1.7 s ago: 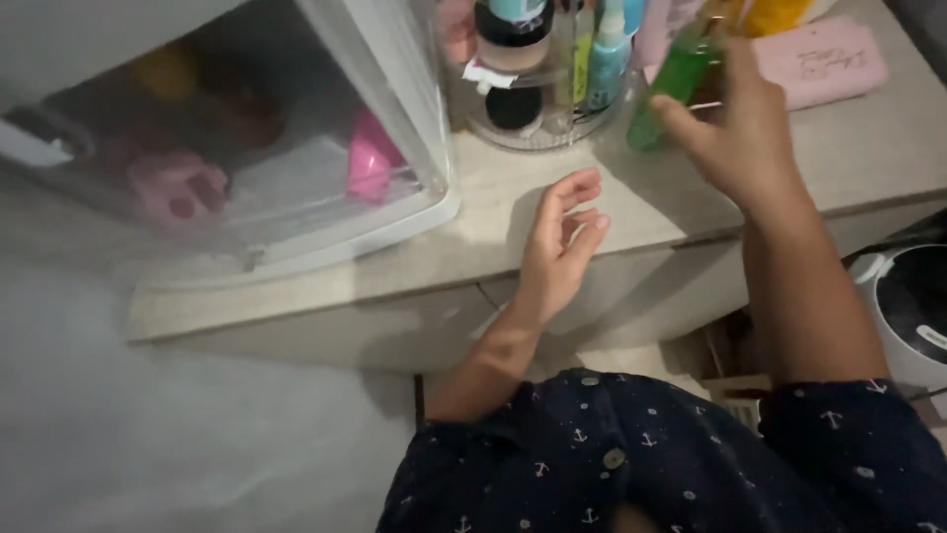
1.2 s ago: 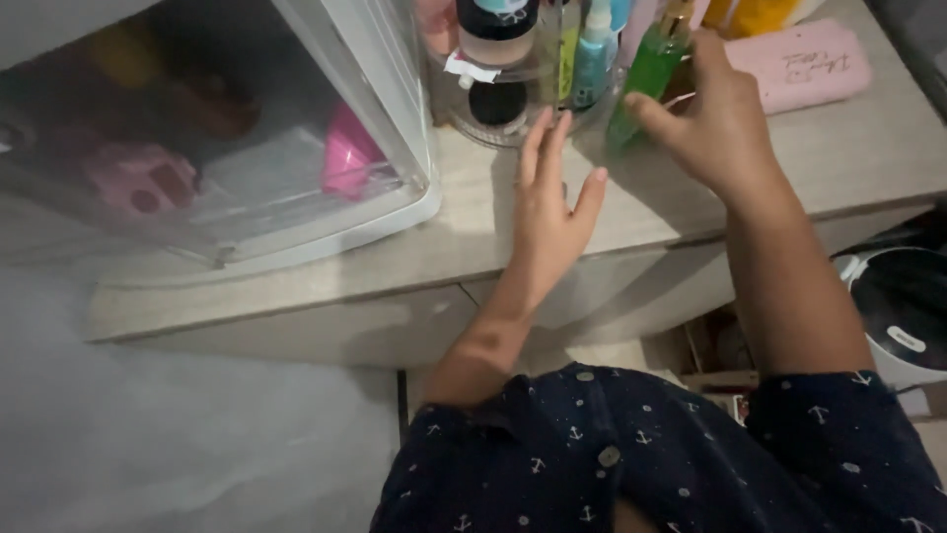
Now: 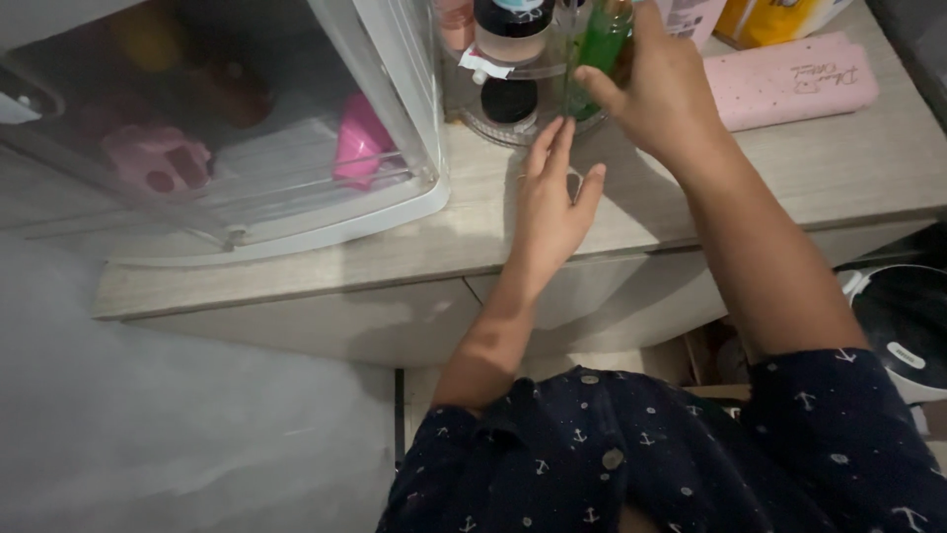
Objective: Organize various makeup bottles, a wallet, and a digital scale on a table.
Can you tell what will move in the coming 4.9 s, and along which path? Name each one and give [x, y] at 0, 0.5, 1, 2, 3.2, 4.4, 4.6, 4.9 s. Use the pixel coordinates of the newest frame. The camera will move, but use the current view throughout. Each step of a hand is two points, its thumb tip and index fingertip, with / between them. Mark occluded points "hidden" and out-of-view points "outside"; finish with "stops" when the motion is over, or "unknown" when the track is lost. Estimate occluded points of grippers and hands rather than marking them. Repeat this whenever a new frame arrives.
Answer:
green spray bottle: [598, 56] [644, 66] [642, 65] [646, 68] [646, 68] hidden hidden hidden
left hand: [599, 170]/[568, 120] [596, 171]/[565, 119] [597, 171]/[568, 119] [599, 166]/[579, 115] [816, 497]/[847, 476] outside outside outside
right hand: [582, 73]/[621, 20] [629, 75]/[670, 13] [624, 81]/[670, 9] [742, 128]/[748, 81] outside outside outside outside

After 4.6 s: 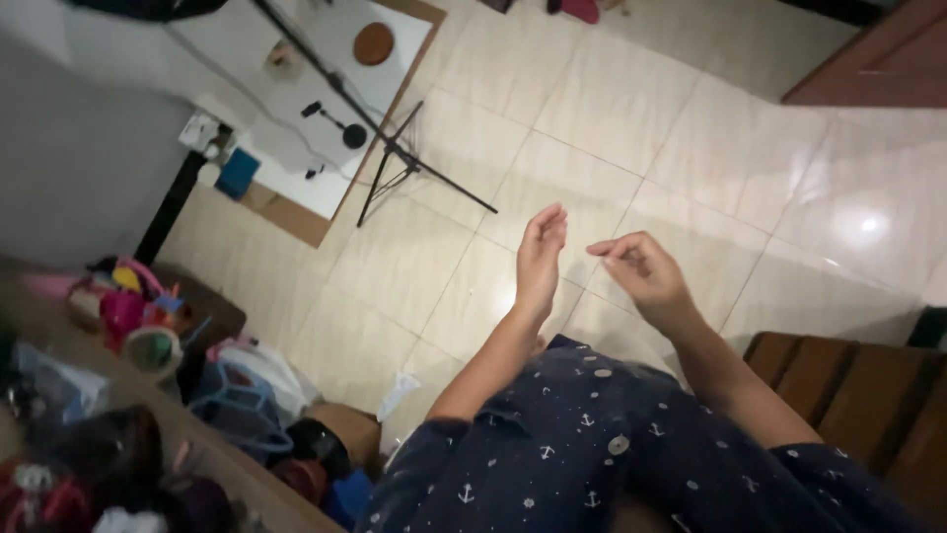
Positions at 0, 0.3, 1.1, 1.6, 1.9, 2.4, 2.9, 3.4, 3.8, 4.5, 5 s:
beige strappy sandal: hidden outside outside outside outside outside outside outside outside [592, 16] [601, 11]
beige strappy sandal: hidden outside outside outside outside outside outside outside outside [631, 11] [629, 2]
left hand: [560, 228]/[557, 207] [613, 121]/[614, 106] outside outside outside outside outside outside outside [583, 15]/[582, 24] [593, 15]/[591, 23]
right hand: [606, 265]/[605, 261] [674, 147]/[668, 151] outside outside outside outside outside outside outside/[614, 4] [613, 23]/[629, 18] [613, 10]/[620, 14]

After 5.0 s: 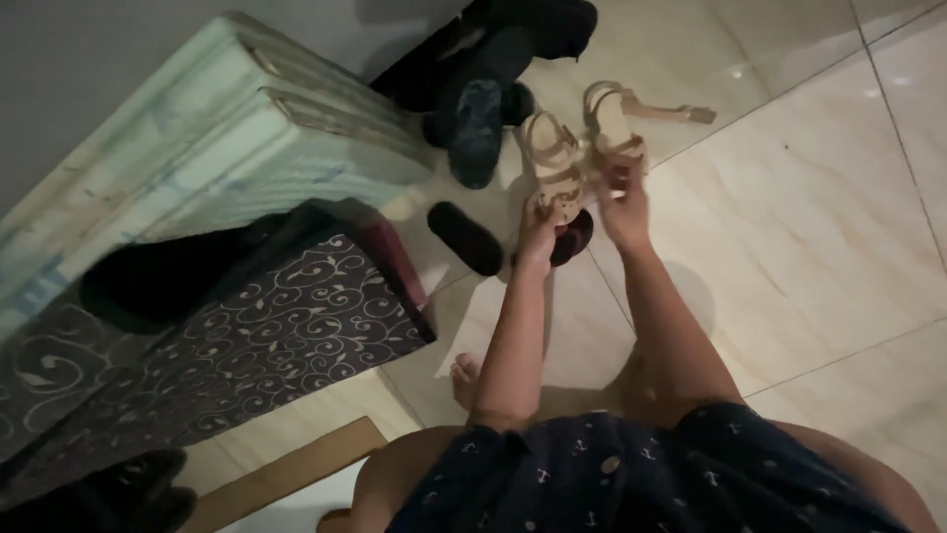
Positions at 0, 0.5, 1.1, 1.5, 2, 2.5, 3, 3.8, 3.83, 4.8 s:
beige strappy sandal: [552, 167] [609, 135] [609, 135] [598, 144] [610, 121] [612, 47] [596, 7] [616, 7] stops
beige strappy sandal: [614, 130] [688, 98] [654, 102] [639, 118] [667, 110] [675, 23] outside outside stops
blue patterned flip-flop: [475, 133] [475, 133] [475, 133] [475, 133] [475, 133] [475, 133] [475, 133] [449, 166] [453, 170] [514, 200]
blue patterned flip-flop: [493, 67] [493, 67] [493, 67] [493, 67] [493, 67] [493, 67] [493, 67] [461, 118] [471, 127] [613, 132]
left hand: [559, 198]/[550, 190] [572, 204]/[553, 183] [592, 202]/[573, 175] [604, 192]/[576, 167] [538, 198]/[519, 176] [528, 192]/[512, 176] [524, 176]/[518, 157] [458, 210]/[431, 190] [460, 211]/[434, 192] [503, 227]/[496, 209]
right hand: [603, 174]/[620, 161] [714, 123]/[727, 115] [685, 116]/[690, 105] [660, 134]/[668, 112] [587, 161]/[622, 123] [595, 85]/[627, 36] [589, 41]/outside [503, 140]/[509, 114] [511, 148]/[516, 124] [673, 167]/[661, 149]

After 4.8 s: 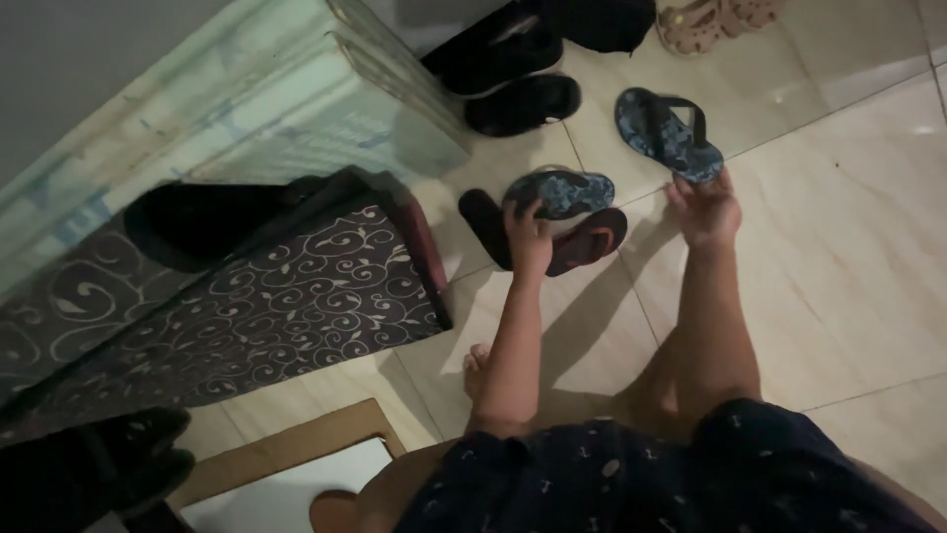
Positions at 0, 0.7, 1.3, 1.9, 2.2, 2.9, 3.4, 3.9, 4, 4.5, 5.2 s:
blue patterned flip-flop: [559, 194] [603, 151] [602, 163] [618, 165] [632, 164] [685, 144] [630, 70] [574, 1] [570, 4] [548, 26] [571, 76]
blue patterned flip-flop: [669, 135] [633, 183] [641, 202] [671, 184] [691, 165] [738, 125] [697, 26] outside outside outside [619, 74]
black sneaker: [500, 59] [500, 59] [500, 59] [500, 59] [500, 59] [500, 59] [494, 69] [503, 103] [505, 111] [514, 136] [550, 161]
black sneaker: [521, 105] [521, 105] [521, 105] [521, 105] [521, 105] [521, 105] [521, 105] [521, 105] [521, 105] [521, 105] [509, 200]
small black sandal: [604, 21] [604, 21] [604, 21] [604, 21] [604, 21] [589, 184] [624, 229] stops
left hand: [543, 220]/[539, 202] [531, 187]/[525, 173] [568, 252]/[561, 229] [561, 168]/[559, 149] [601, 104]/[600, 86] [589, 217]/[577, 209] [559, 112]/[550, 61] [556, 172]/[549, 143] [561, 175]/[553, 147] [568, 209]/[563, 177] [512, 235]/[486, 204]
right hand: [722, 177]/[711, 158] [674, 177]/[665, 152] [634, 191]/[652, 166] [596, 208]/[610, 193] [616, 197]/[626, 201] [693, 161]/[695, 165] [628, 116]/[640, 112] [573, 63]/[590, 54] [573, 60]/[587, 45] [554, 90]/[571, 45] [580, 209]/[587, 186]

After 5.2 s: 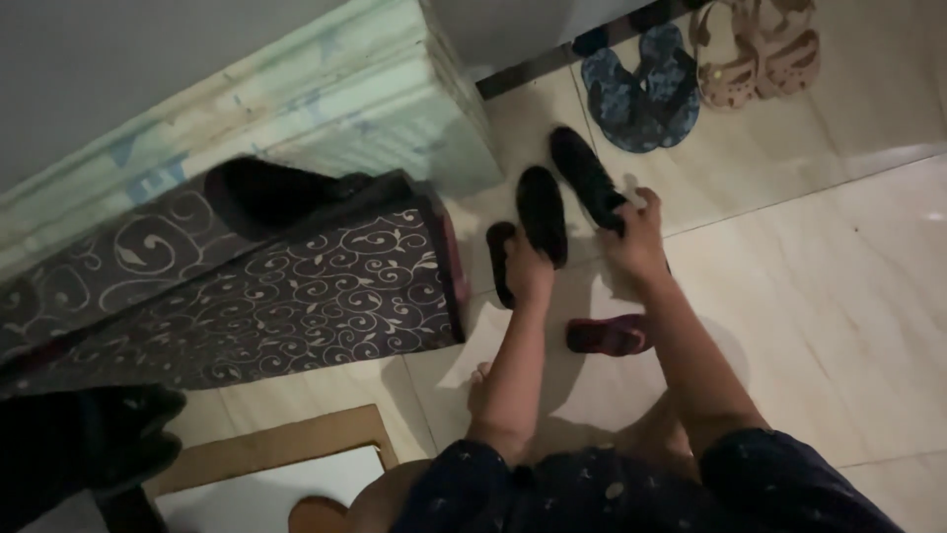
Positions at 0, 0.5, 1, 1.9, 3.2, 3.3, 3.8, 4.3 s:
black sneaker: [589, 179] [614, 191] [626, 195] [607, 174] [583, 112] stops
black sneaker: [542, 215] [569, 195] [576, 196] [572, 212] [540, 122] stops
small black sandal: [502, 262] [502, 262] [502, 262] [502, 262] [507, 247] [531, 243] [583, 228] [594, 232]
small black sandal: [650, 253] [650, 253] [650, 253] [650, 253] [650, 253] [664, 272] [642, 247] [661, 223]
left hand: [541, 247]/[520, 216] [567, 232]/[553, 204] [554, 226]/[549, 203] [602, 261]/[561, 240] [528, 247]/[483, 241] [550, 245]/[509, 237] [589, 239]/[565, 217] [600, 255]/[611, 226]
right hand: [608, 231]/[618, 210] [601, 253]/[614, 247] [598, 233]/[575, 219] [641, 211]/[638, 180] [674, 268]/[693, 241] [660, 275]/[683, 245] [622, 250]/[674, 216] [640, 236]/[676, 202]

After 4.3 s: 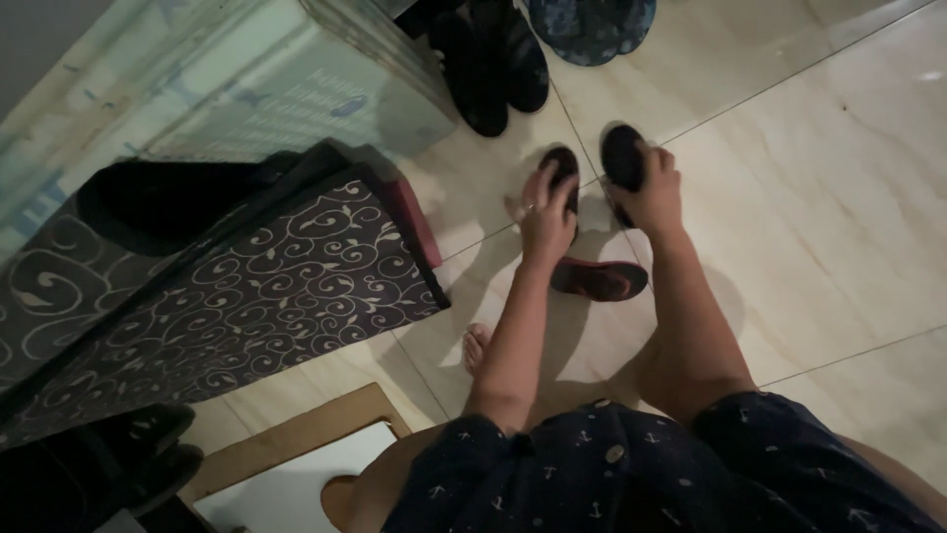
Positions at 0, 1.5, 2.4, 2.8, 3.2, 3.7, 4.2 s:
small black sandal: [558, 190] [602, 211] [589, 203] [525, 194] [516, 186] [518, 190] [516, 182]
small black sandal: [624, 172] [651, 178] [625, 187] [557, 173] stops
red flip-flop: [599, 278] [599, 278] [599, 278] [599, 278] [599, 278] [629, 255] [597, 131]
left hand: [568, 213]/[575, 180] [532, 192]/[518, 173] [612, 248]/[567, 196] [533, 211]/[499, 176] [525, 208]/[497, 184] [521, 200]/[492, 178] [541, 205]/[499, 182]
right hand: [608, 185]/[641, 141] [607, 185]/[606, 173] [634, 191]/[640, 162] [570, 180]/[569, 141] [582, 226]/[585, 202] [645, 237]/[652, 238] [617, 147]/[621, 136]

